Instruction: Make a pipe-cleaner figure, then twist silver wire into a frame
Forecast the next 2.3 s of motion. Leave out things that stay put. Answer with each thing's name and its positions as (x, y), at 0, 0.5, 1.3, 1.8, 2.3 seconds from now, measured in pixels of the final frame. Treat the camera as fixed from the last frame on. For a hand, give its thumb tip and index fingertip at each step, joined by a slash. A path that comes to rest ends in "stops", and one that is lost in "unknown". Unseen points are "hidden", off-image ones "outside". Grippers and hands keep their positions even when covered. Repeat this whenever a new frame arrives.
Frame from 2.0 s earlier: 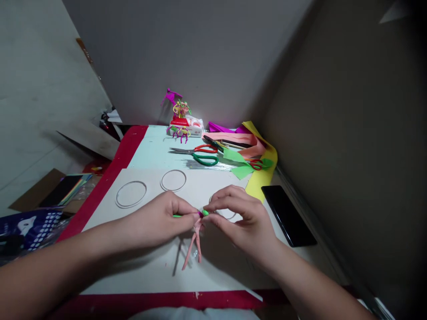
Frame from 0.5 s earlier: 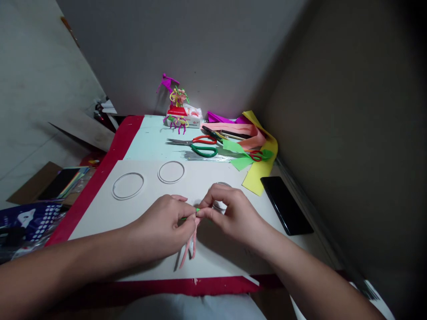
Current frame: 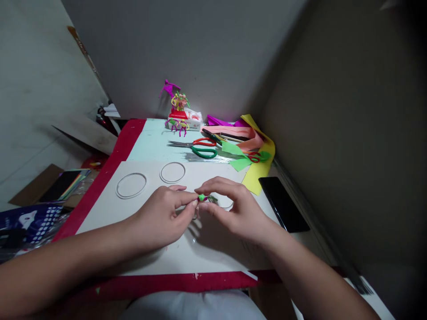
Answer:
pink, green and purple pipe-cleaner figure: (200, 204) (200, 196) (200, 202) (201, 206) (199, 218)
left hand: (197, 204)/(201, 218) (203, 200)/(207, 206) (203, 193)/(211, 207) (202, 196)/(203, 214) (202, 207)/(208, 221)
right hand: (203, 204)/(195, 195) (203, 195)/(204, 195) (203, 192)/(199, 191) (205, 195)/(200, 195) (203, 208)/(201, 204)

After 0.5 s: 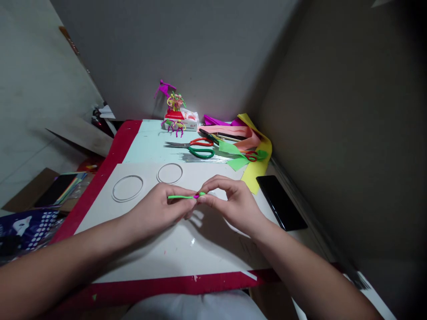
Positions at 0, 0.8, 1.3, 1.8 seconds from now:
pink, green and purple pipe-cleaner figure: (197, 197) (197, 204) (198, 208) (196, 221)
left hand: (200, 202)/(204, 207) (200, 194)/(208, 209) (199, 198)/(201, 216) (199, 209)/(206, 223)
right hand: (200, 197)/(201, 196) (201, 193)/(196, 192) (203, 197)/(197, 197) (200, 210)/(198, 206)

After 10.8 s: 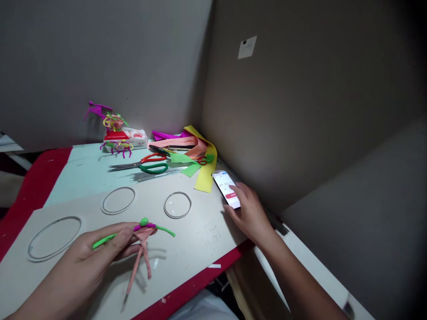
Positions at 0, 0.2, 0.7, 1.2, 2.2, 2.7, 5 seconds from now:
pink, green and purple pipe-cleaner figure: hidden (145, 238) (138, 231) (143, 229) (146, 232) (145, 233) (153, 222)
right hand: (227, 205)/(227, 189) (189, 219)/(179, 208) (149, 220)/(137, 218) (151, 220)/(142, 212) (154, 223)/(144, 216) (152, 225)/(146, 225) (161, 217)/(151, 217)

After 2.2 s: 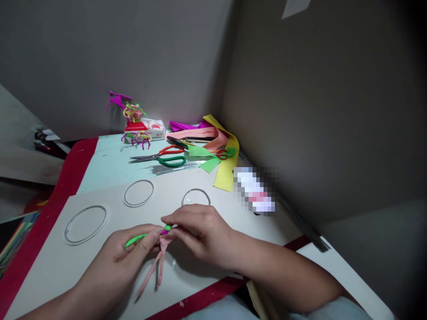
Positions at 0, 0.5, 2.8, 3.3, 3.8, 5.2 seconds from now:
pink, green and purple pipe-cleaner figure: (164, 242) (163, 242) (171, 229) (174, 225) (170, 228) (158, 235)
right hand: (173, 233)/(161, 223) (170, 234)/(164, 232) (180, 224)/(169, 221) (184, 221)/(169, 213) (176, 214)/(168, 215) (166, 229)/(159, 227)

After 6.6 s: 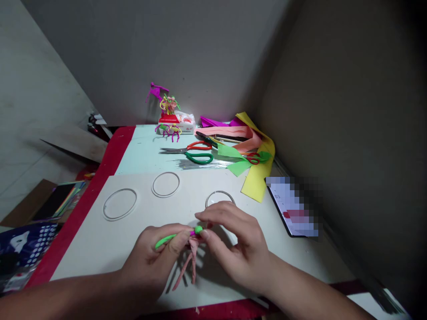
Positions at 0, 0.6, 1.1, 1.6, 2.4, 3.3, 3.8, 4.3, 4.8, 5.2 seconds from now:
pink, green and purple pipe-cleaner figure: (193, 244) (192, 242) (193, 242) (194, 243) (191, 238) (194, 232) (193, 235) (195, 238) (196, 238) (198, 246)
left hand: (195, 231)/(195, 256) (194, 229)/(195, 249) (194, 229)/(194, 251) (193, 228)/(196, 245) (189, 223)/(196, 238) (192, 224)/(205, 230) (192, 226)/(205, 240) (193, 230)/(201, 254) (192, 230)/(203, 252) (195, 235)/(195, 265)
right hand: (206, 232)/(196, 220) (200, 233)/(194, 224) (201, 231)/(195, 234) (208, 229)/(196, 226) (206, 229)/(198, 226) (206, 222)/(202, 228) (207, 235)/(195, 230) (209, 235)/(200, 236) (207, 233)/(201, 236) (205, 229)/(193, 234)

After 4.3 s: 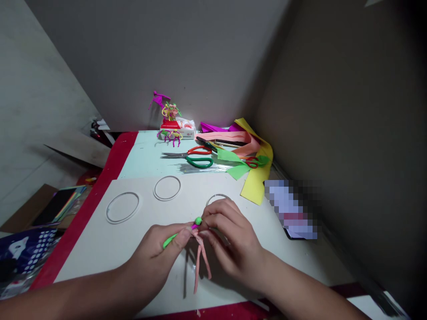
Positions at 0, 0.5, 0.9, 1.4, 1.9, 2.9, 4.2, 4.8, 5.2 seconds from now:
pink, green and purple pipe-cleaner figure: (197, 236) (197, 236) (200, 244) (199, 241) (192, 226) (175, 211) (162, 235) (167, 246) (168, 248)
left hand: (194, 229)/(202, 251) (194, 229)/(204, 250) (197, 234)/(197, 262) (194, 233)/(207, 246) (184, 218)/(198, 220) (163, 209)/(181, 202) (174, 255)/(182, 257) (178, 268)/(176, 302) (180, 276)/(184, 294)
right hand: (209, 233)/(201, 234) (208, 231)/(202, 234) (206, 228)/(195, 231) (205, 223)/(194, 218) (209, 215)/(206, 217) (195, 250)/(196, 244) (175, 276)/(149, 287) (171, 261)/(172, 238) (163, 257)/(174, 252)

